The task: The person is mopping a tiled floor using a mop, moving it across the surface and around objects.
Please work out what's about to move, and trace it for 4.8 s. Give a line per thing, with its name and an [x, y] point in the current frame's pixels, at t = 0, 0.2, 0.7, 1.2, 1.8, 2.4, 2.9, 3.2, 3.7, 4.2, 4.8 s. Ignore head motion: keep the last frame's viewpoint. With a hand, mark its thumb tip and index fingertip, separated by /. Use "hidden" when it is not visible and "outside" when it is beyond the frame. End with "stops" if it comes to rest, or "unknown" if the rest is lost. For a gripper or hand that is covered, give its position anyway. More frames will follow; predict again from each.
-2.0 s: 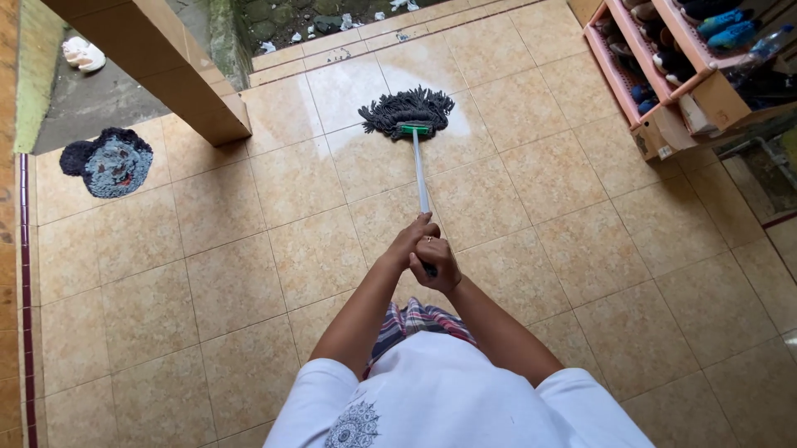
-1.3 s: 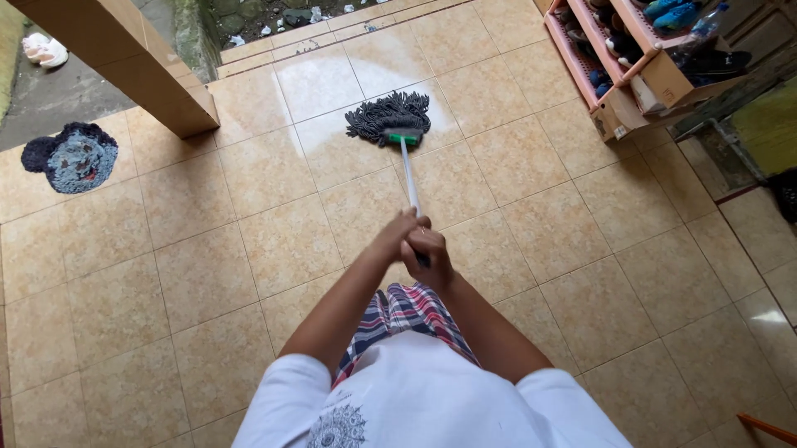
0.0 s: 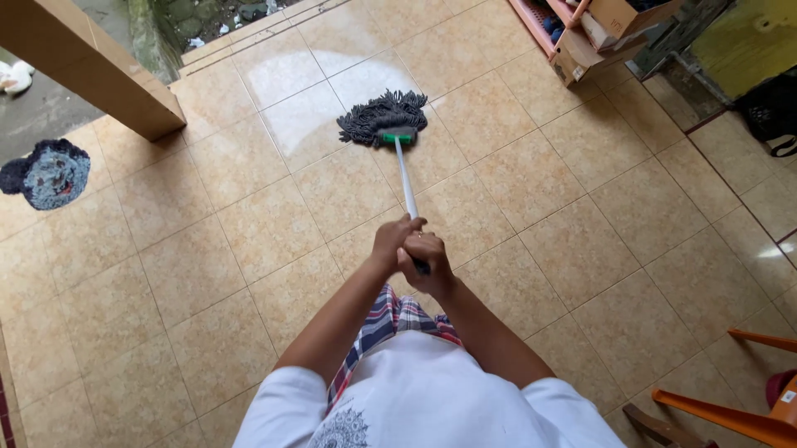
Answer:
gray string mop with green clamp and white handle: [397, 139] [405, 168] [405, 148] [383, 150] [369, 175] [346, 200] [338, 197] [357, 151] [346, 75] outside outside
left hand: [421, 236]/[425, 221] [438, 263]/[440, 240] [420, 256]/[424, 240] [406, 254]/[409, 235] [407, 286]/[406, 276] [414, 299]/[410, 289] [410, 315]/[412, 302] [402, 274]/[397, 268] [402, 199]/[397, 194] [362, 100]/[363, 95] [378, 79]/[376, 74]
right hand: [401, 248]/[413, 257] [425, 263]/[436, 275] [401, 263]/[413, 273] [375, 254]/[387, 264] [371, 295]/[383, 305] [373, 313]/[385, 322] [374, 334]/[387, 338] [366, 287]/[378, 293] [369, 188]/[379, 198] [326, 76]/[335, 82] [342, 47]/[347, 55]

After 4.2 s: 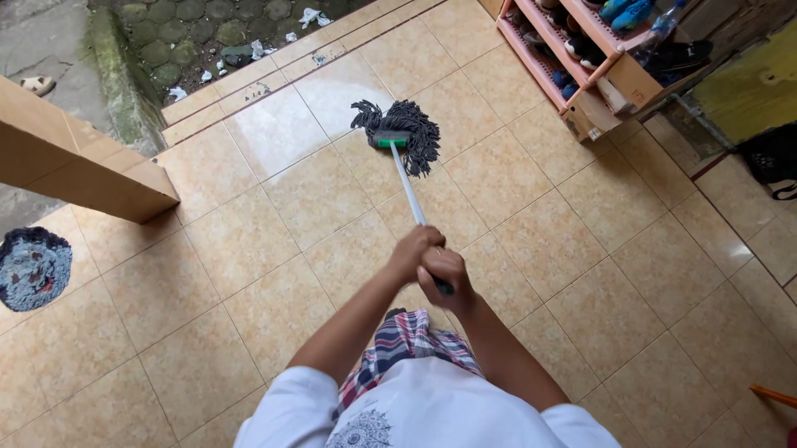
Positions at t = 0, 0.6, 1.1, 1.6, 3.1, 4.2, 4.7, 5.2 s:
gray string mop with green clamp and white handle: [394, 144] [402, 126] [445, 227] [468, 264] outside outside outside outside
left hand: [439, 257]/[439, 249] [449, 223]/[445, 215] [486, 313]/[486, 295] [501, 353]/[492, 350] outside outside outside outside
right hand: [422, 267]/[433, 275] [431, 222]/[437, 230] [477, 327]/[489, 337] [494, 402]/[507, 410] outside outside outside outside

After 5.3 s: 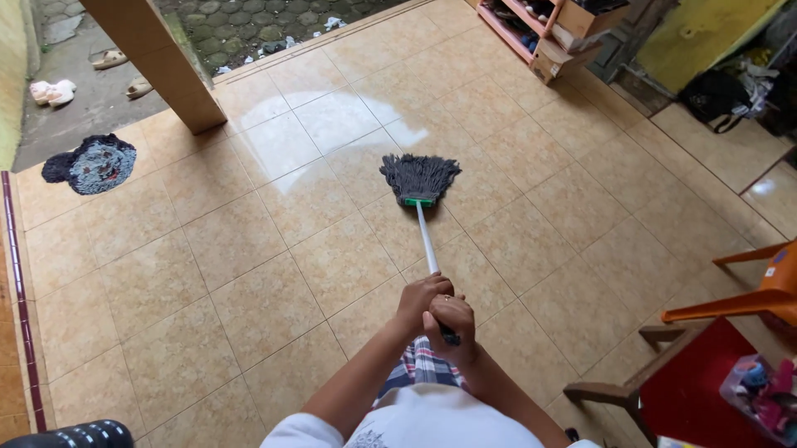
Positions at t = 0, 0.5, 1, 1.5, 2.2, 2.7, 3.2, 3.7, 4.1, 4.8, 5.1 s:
gray string mop with green clamp and white handle: [418, 203] [421, 237] [403, 270] [372, 286] [359, 244] [353, 192] [361, 150] [342, 89] [342, 68] [350, 39] [357, 11]
left hand: [458, 297]/[445, 300] [442, 332]/[436, 329] [422, 372]/[430, 361] [397, 399]/[403, 385] [415, 352]/[419, 340] [411, 287]/[410, 278] [414, 249]/[405, 248] [383, 190]/[386, 183] [388, 155]/[387, 148] [383, 127]/[382, 122] [390, 107]/[384, 105]
right hand: [429, 314]/[437, 323] [409, 355]/[419, 365] [394, 394]/[398, 398] [370, 420]/[379, 433] [392, 364]/[403, 372] [395, 290]/[401, 296] [388, 249]/[394, 256] [362, 161]/[370, 167] [364, 125]/[369, 131] [366, 92]/[376, 93] [371, 84]/[376, 86]

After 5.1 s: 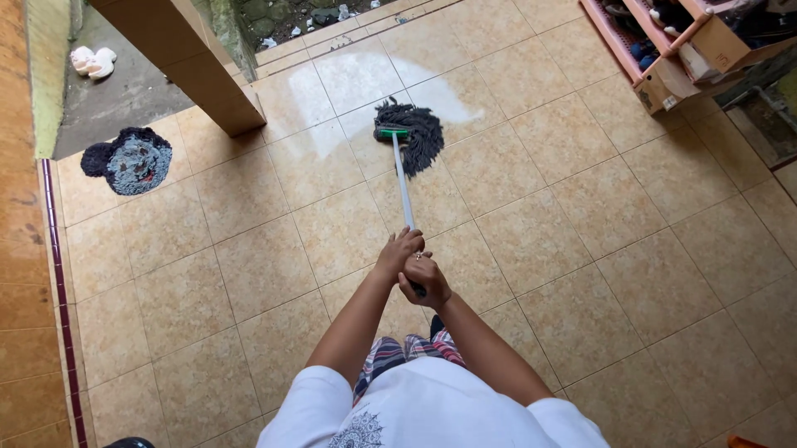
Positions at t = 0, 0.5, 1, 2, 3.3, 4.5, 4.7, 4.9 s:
gray string mop with green clamp and white handle: [395, 134] [393, 130] [350, 70] [295, 24] [298, 15] [311, 46] [317, 83] [321, 87]
left hand: [429, 254]/[422, 249] [442, 242]/[436, 235] [396, 178]/[390, 169] [361, 127]/[359, 119] [368, 126]/[363, 121] [367, 159]/[363, 156] [368, 184]/[367, 179] [366, 199]/[369, 188]
right hand: [402, 275]/[409, 279] [443, 256]/[438, 255] [375, 168]/[381, 170] [327, 99]/[334, 104] [320, 99]/[328, 108] [329, 140]/[335, 150] [329, 167]/[337, 178] [331, 185]/[334, 187]

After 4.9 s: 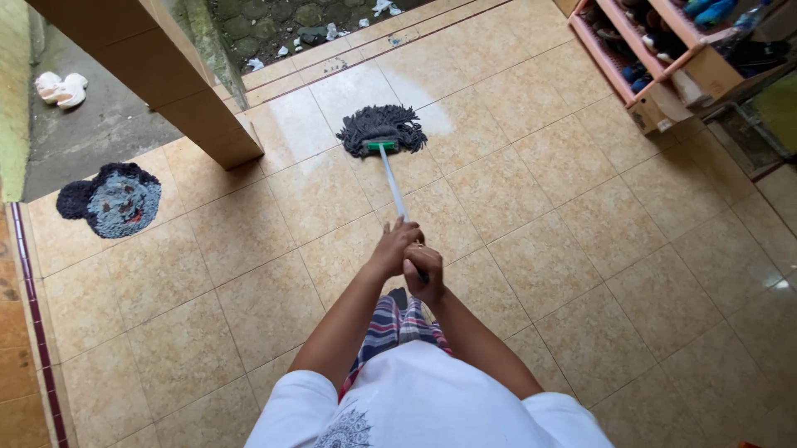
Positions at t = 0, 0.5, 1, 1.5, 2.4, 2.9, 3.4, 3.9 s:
gray string mop with green clamp and white handle: [381, 146] [391, 220] [355, 265] [329, 292] [257, 356] [219, 388] [228, 395] [251, 417]
left hand: [419, 255]/[422, 243] [437, 326]/[439, 319] [401, 370]/[402, 360] [366, 400]/[370, 390] outside/[313, 433] outside outside outside
right hand: [408, 260]/[409, 260] [428, 357]/[429, 356] [382, 415]/[389, 424] outside outside outside outside outside

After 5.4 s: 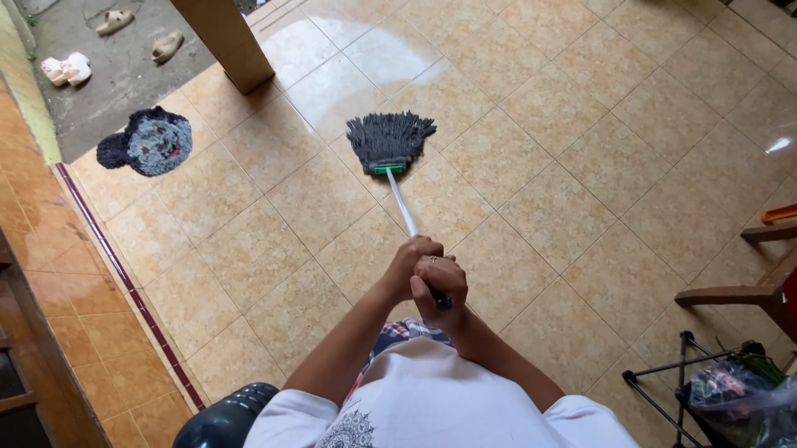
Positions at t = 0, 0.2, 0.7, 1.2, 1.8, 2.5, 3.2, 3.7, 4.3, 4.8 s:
gray string mop with green clamp and white handle: [389, 171] [373, 153] [344, 202] [328, 217] [370, 219] [398, 248] [524, 208] [545, 168] [536, 168] [467, 252]
left hand: [450, 260]/[428, 263] [417, 252]/[408, 245] [382, 307]/[384, 290] [354, 332]/[355, 319] [366, 323]/[368, 312] [379, 345]/[393, 333] [476, 308]/[502, 302] [506, 262]/[507, 250] [489, 270]/[488, 261] [422, 332]/[427, 325]
right hand: [416, 276]/[423, 283] [384, 266]/[390, 274] [331, 318]/[330, 321] [291, 344]/[292, 344] [304, 340]/[306, 349] [336, 358]/[338, 369] [461, 312]/[475, 326] [483, 272]/[489, 284] [452, 282]/[458, 296] [388, 330]/[391, 346]

